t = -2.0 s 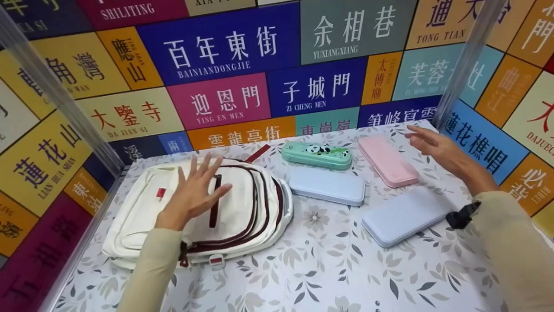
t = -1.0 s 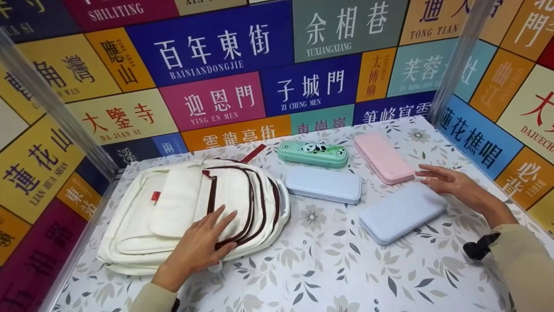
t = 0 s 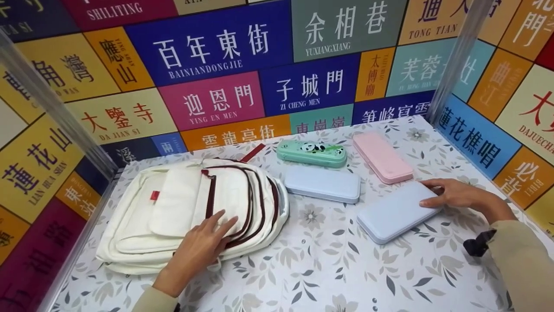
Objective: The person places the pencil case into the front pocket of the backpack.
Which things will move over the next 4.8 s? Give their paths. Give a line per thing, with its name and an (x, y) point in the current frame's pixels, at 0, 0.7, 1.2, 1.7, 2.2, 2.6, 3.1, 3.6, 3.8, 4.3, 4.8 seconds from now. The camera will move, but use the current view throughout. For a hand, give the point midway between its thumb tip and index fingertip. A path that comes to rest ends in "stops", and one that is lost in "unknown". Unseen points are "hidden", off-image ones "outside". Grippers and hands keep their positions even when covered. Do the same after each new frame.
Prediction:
light blue pencil case: (400, 211) (399, 216) (399, 218) (398, 219) (397, 224) (397, 227) (397, 215) stops
left hand: (237, 224) (231, 228) (238, 227) (240, 230) (238, 227) (237, 229) (235, 225) (232, 221) (229, 217) (225, 220) (203, 204)
right hand: (424, 188) (422, 190) (423, 191) (421, 191) (420, 193) (426, 205) (429, 199) (426, 193) (425, 192) (426, 192) (424, 187)

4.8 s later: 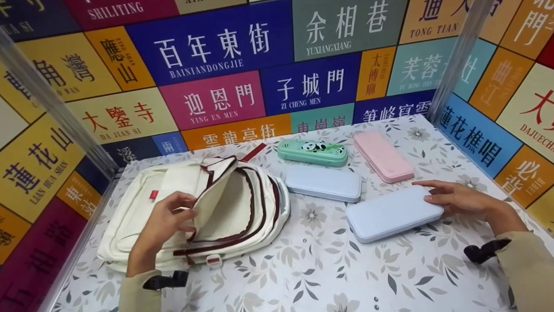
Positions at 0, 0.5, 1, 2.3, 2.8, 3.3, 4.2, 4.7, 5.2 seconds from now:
light blue pencil case: (395, 213) (389, 211) (367, 197) (306, 175) (283, 182) (261, 185) (237, 199) (222, 206) (212, 211)
left hand: (204, 203) (192, 196) (184, 195) (179, 199) (177, 197) stops
right hand: (425, 186) (423, 184) (403, 174) (348, 156) (325, 161) (301, 162) (273, 174) (255, 180) (233, 190)

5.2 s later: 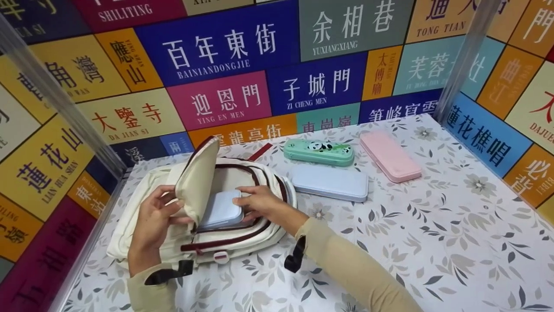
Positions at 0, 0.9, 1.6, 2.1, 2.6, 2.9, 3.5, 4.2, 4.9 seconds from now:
right hand: (240, 189) (226, 201) (226, 203) (248, 188) (279, 180) (286, 180) (326, 156) (361, 153) (369, 166)

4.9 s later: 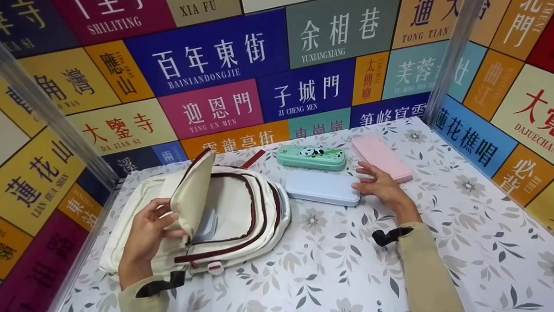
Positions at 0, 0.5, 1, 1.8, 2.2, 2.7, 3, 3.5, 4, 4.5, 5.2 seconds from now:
light blue pencil case: (322, 186) (322, 187) (322, 185) (326, 182) (326, 181) (324, 182) (322, 176) (309, 165) (286, 171) (264, 177) (235, 186)
right hand: (360, 170) (358, 181) (358, 183) (369, 173) (366, 171) (365, 170) (362, 168) (353, 155) (329, 159) (303, 159) (271, 165)

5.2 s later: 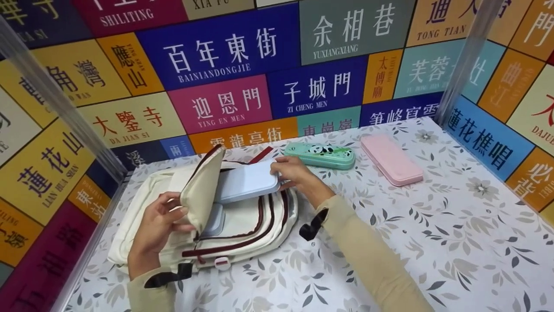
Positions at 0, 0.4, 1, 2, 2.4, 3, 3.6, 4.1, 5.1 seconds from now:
light blue pencil case: (245, 182) (237, 185) (230, 187) (221, 190) stops
right hand: (280, 162) (268, 168) (251, 175) (231, 191) (233, 189) (265, 161) (305, 158) (342, 144) (410, 154)

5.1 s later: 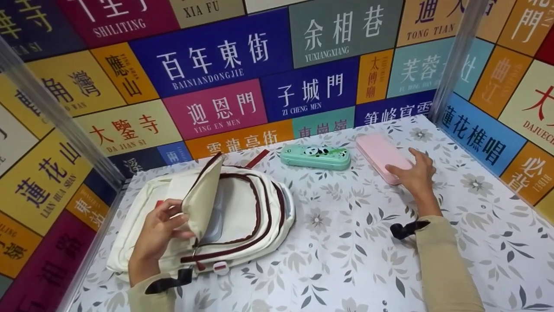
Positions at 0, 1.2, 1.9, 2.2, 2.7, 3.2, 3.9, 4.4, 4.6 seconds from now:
pink pencil case: (384, 157) (386, 156) (392, 156) (392, 155) (391, 156) (391, 154) (390, 155) (387, 150) (381, 142)
right hand: (404, 153) (407, 164) (419, 162) (418, 162) (417, 160) (411, 157) (413, 159) (411, 154) (409, 147)

